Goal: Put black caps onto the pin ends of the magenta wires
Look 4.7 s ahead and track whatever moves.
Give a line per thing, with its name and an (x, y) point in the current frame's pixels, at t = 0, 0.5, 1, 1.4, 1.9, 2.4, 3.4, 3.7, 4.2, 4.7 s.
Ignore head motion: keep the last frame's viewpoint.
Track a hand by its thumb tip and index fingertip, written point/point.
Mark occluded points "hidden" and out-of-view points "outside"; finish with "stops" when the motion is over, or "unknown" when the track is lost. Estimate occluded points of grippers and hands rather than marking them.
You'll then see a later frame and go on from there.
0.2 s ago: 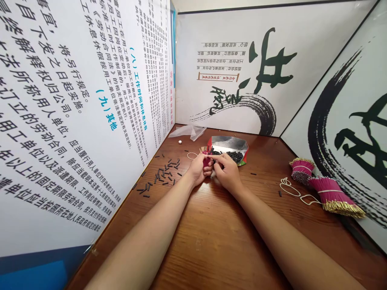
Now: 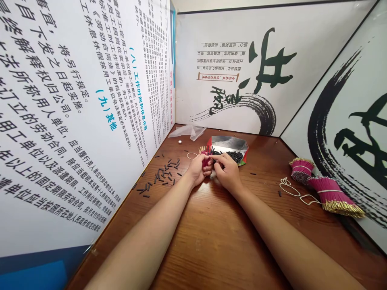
left hand: (210, 158)/(208, 159) (209, 158)/(208, 159) (211, 155)/(209, 158) (214, 158)/(213, 157) (218, 156)/(210, 158) (216, 156)/(210, 158) (217, 157)/(212, 159) (218, 154)/(215, 157) (217, 155)/(214, 159) (220, 156)/(215, 159)
right hand: (217, 163)/(208, 158) (217, 163)/(208, 157) (217, 163)/(209, 158) (216, 162)/(212, 158) (212, 161)/(212, 160) (211, 159)/(211, 158) (219, 154)/(220, 150) (220, 154)/(219, 152) (221, 154)/(221, 152) (219, 154)/(218, 152)

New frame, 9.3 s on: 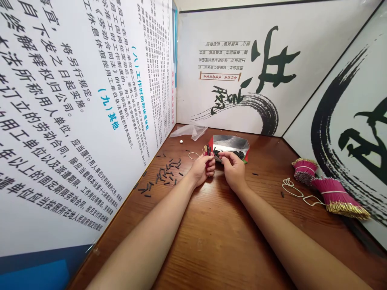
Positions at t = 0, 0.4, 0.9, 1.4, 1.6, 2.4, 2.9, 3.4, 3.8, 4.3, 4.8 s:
handful of small black caps: (227, 160) (226, 159) (220, 166) (219, 166) (219, 166) (225, 160) (231, 158) hidden hidden hidden hidden
left hand: (216, 157)/(211, 158) (215, 156)/(210, 158) (213, 159)/(214, 158) (208, 158)/(214, 157) (207, 156)/(213, 157) (213, 159)/(213, 159) (218, 159)/(213, 160) (222, 157)/(214, 160) (223, 159)/(215, 160) (222, 159)/(215, 160) (220, 157)/(213, 159)
right hand: (223, 157)/(218, 155) (223, 160)/(220, 156) (217, 166)/(215, 163) (217, 166)/(215, 163) (218, 166)/(216, 163) (224, 159)/(217, 154) (224, 155)/(222, 153) (226, 153)/(223, 152) (226, 153)/(223, 152) (227, 156)/(223, 156) (218, 156)/(223, 152)

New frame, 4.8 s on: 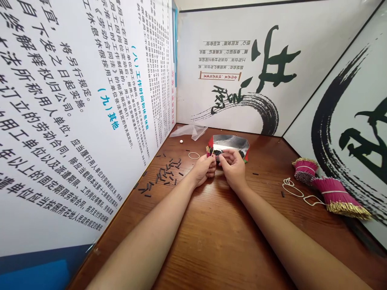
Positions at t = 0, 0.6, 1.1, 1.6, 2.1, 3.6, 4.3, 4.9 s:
handful of small black caps: hidden hidden hidden (229, 160) (220, 165) hidden hidden hidden
left hand: (220, 157)/(213, 159) (220, 158)/(214, 159) (220, 157)/(214, 159) (216, 159)/(213, 158) (212, 160)/(211, 161) (218, 163)/(212, 161) stops
right hand: (219, 156)/(223, 152) (216, 157)/(220, 153) (216, 157)/(219, 154) (222, 157)/(221, 152) (218, 166)/(215, 163) (231, 154)/(226, 155) (229, 155)/(224, 155) (221, 155)/(222, 151)

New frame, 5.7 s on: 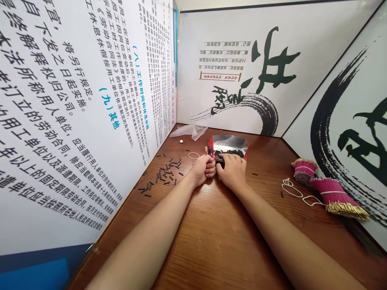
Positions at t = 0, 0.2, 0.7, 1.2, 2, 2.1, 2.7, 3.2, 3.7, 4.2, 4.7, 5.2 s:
handful of small black caps: (221, 162) (219, 166) (220, 165) (220, 161) (230, 159) (231, 159) hidden hidden hidden hidden hidden hidden
right hand: (220, 162)/(219, 156) (217, 166)/(216, 162) (218, 165)/(216, 163) (220, 162)/(218, 155) (225, 155)/(223, 153) (225, 154)/(223, 153) (224, 155)/(222, 153) (225, 153)/(226, 152) (222, 156)/(225, 157) (225, 156)/(220, 154) (223, 155)/(222, 152) (218, 156)/(221, 152)

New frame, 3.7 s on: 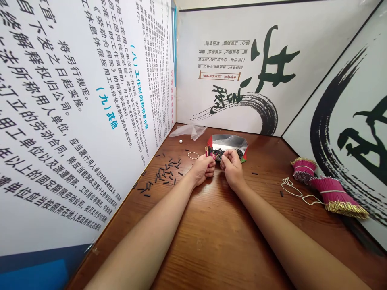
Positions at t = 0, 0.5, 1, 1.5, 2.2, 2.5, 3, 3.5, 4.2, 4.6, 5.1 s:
handful of small black caps: hidden hidden hidden hidden hidden (228, 159) (218, 164) (218, 165) (221, 161) (226, 162) (223, 163)
left hand: (217, 161)/(211, 160) (218, 160)/(211, 159) (219, 161)/(214, 160) (218, 159)/(213, 160) (216, 159)/(210, 162) (215, 158)/(209, 161) (211, 156)/(208, 159) (211, 161)/(206, 162) (210, 158)/(207, 163) stops
right hand: (222, 155)/(224, 156) (224, 155)/(220, 154) (223, 154)/(222, 151) (217, 156)/(221, 152) (216, 157)/(218, 152) (221, 157)/(220, 153) (217, 165)/(215, 159) (217, 165)/(214, 163) (220, 160)/(216, 154) (221, 158)/(215, 158) (219, 161)/(210, 157)

